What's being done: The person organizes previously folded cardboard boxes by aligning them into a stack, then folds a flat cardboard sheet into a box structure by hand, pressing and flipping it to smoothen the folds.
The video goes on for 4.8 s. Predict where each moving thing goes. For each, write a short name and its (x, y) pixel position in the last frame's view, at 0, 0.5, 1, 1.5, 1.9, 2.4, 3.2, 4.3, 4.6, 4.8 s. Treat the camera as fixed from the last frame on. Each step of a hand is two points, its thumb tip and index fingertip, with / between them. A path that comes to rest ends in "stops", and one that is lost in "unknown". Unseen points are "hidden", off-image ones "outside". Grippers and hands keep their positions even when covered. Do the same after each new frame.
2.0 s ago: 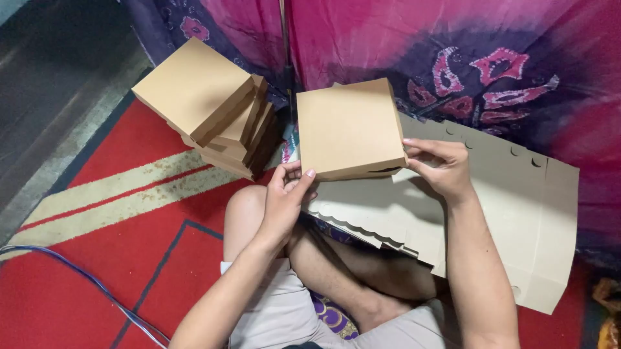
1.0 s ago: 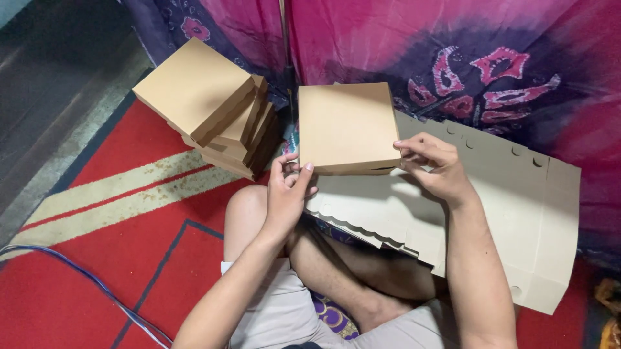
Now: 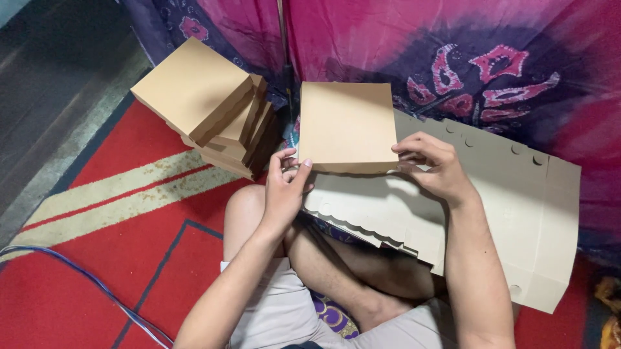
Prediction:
folded brown cardboard box: (347, 126) (345, 122) (344, 122) (349, 129) (351, 129) (348, 132) (352, 159) (357, 167) (352, 163) (342, 156)
left hand: (309, 162)/(295, 152) (305, 160)/(307, 138) (312, 163)/(310, 140) (305, 158)/(298, 141) (312, 162)/(306, 150) (313, 175)/(300, 150) (323, 180)/(309, 152) (325, 190)/(280, 144) (323, 186)/(276, 140) (317, 182)/(267, 140)
right hand: (397, 164)/(394, 147) (391, 162)/(390, 149) (383, 171)/(385, 153) (389, 157)/(391, 139) (393, 157)/(395, 133) (396, 152)/(405, 114) (390, 157)/(380, 145) (397, 162)/(387, 129) (400, 162)/(389, 127) (405, 167)/(394, 135)

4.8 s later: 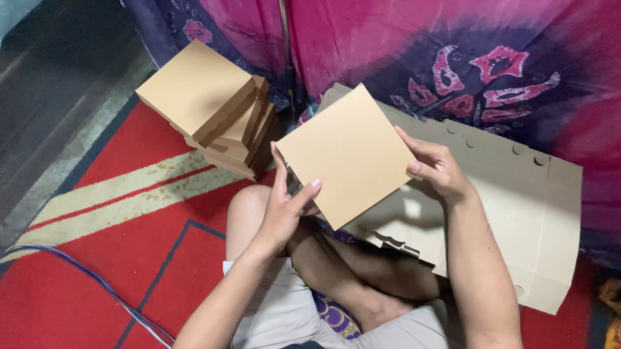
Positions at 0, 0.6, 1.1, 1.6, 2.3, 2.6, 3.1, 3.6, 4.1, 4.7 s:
folded brown cardboard box: (346, 156) (359, 152) (364, 157) (362, 155) (351, 152) (340, 141) (300, 123) (191, 54) (179, 61) (173, 73)
left hand: (322, 182)/(272, 141) (296, 176)/(289, 160) (289, 177)/(290, 180) (288, 175)/(289, 169) (291, 183)/(267, 171) (302, 191)/(290, 176) (282, 179)/(252, 160) (196, 93)/(156, 87) (176, 93)/(155, 92) (174, 91)/(143, 108)
right hand: (409, 167)/(397, 135) (425, 141)/(425, 123) (434, 137)/(432, 125) (434, 136)/(431, 133) (423, 140)/(422, 140) (411, 147)/(411, 146) (398, 153)/(391, 144) (394, 146)/(389, 133) (389, 151)/(384, 141) (390, 152)/(385, 136)

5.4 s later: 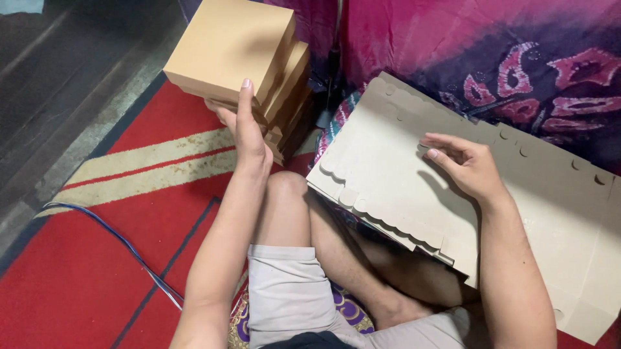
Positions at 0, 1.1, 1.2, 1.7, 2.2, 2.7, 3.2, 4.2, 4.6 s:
flat die-cut cardboard sheet: (478, 202) (464, 200) (460, 197) (455, 194) (459, 199) stops
left hand: (255, 80)/(211, 103) (429, 131)/(432, 111) (430, 134)/(429, 121) (422, 146)/(426, 123) (424, 131)/(417, 128) stops
right hand: (430, 151)/(427, 133) (458, 135)/(455, 131) (463, 133)/(456, 129) (501, 131)/(496, 123) (480, 127)/(477, 128) (476, 126)/(469, 134) (483, 122)/(479, 125) (515, 122)/(503, 129) (524, 122)/(512, 126)

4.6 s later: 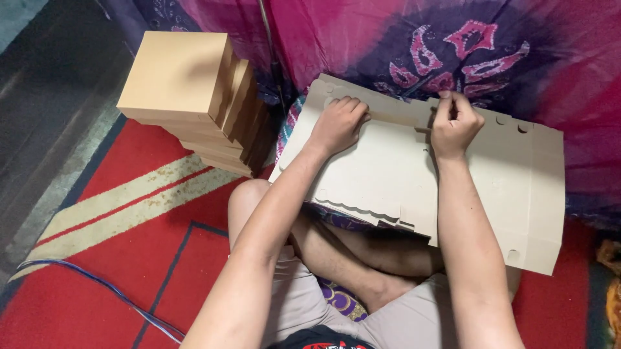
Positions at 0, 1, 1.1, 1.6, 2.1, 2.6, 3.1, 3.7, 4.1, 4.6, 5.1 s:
flat die-cut cardboard sheet: (422, 173) (404, 171) (390, 166) (379, 166) (380, 166) (378, 168) stops
left hand: (370, 116)/(363, 114) (334, 107)/(330, 106) (315, 108)/(313, 107) (323, 129)/(317, 118) (358, 130)/(351, 112) (359, 134)/(355, 130) (362, 137)/(351, 139) (359, 132)/(355, 129) stops
right hand: (448, 92)/(440, 98) (424, 74)/(412, 79) (388, 83)/(382, 84) (388, 115)/(387, 102) (394, 117)/(394, 111) (398, 116)/(393, 114) (395, 118)/(394, 107) (399, 120)/(401, 101) (398, 121)/(402, 116) (404, 122)/(402, 120) (392, 131)/(390, 126)

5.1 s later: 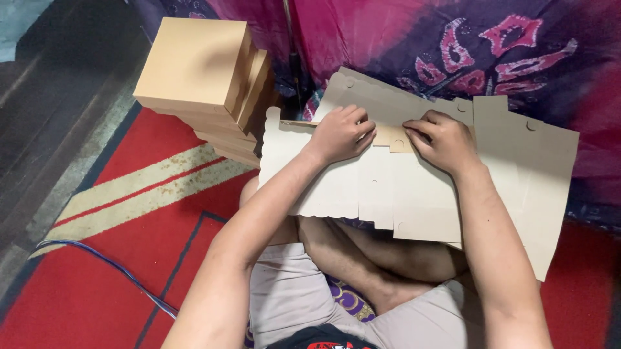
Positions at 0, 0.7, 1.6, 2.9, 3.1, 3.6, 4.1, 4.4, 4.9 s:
left hand: (374, 132)/(370, 128) (374, 130)/(368, 129) (375, 131)/(384, 120) (383, 137)/(395, 128) stops
right hand: (409, 131)/(407, 125) (403, 132)/(398, 127) (403, 132)/(399, 126) (414, 122)/(426, 134) (424, 120)/(434, 130) (423, 121)/(434, 131) (437, 119)/(454, 130) (450, 117)/(474, 129) (455, 107)/(471, 120)

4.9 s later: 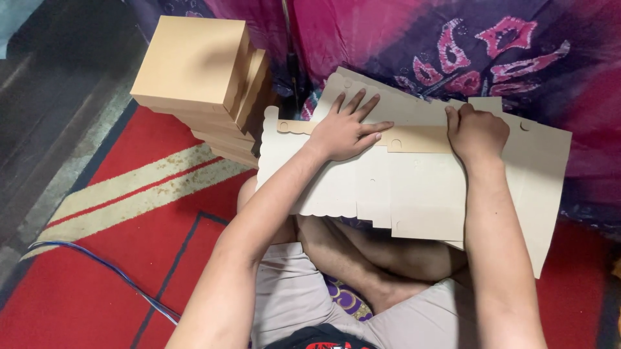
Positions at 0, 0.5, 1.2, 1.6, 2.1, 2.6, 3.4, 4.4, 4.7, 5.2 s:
left hand: (379, 136)/(394, 123) (382, 137)/(391, 127) (382, 137)/(392, 127) (382, 137)/(391, 127) (382, 137)/(391, 128) (383, 137)/(391, 128) (431, 201)/(407, 161) (389, 189)/(385, 160) (389, 185)/(378, 156) (364, 193)/(350, 159)
right hand: (452, 108)/(467, 121) (418, 120)/(431, 131) (409, 121)/(421, 134) (396, 134)/(409, 141) (418, 120)/(425, 129) (405, 127)/(412, 136) (413, 120)/(422, 133) stops

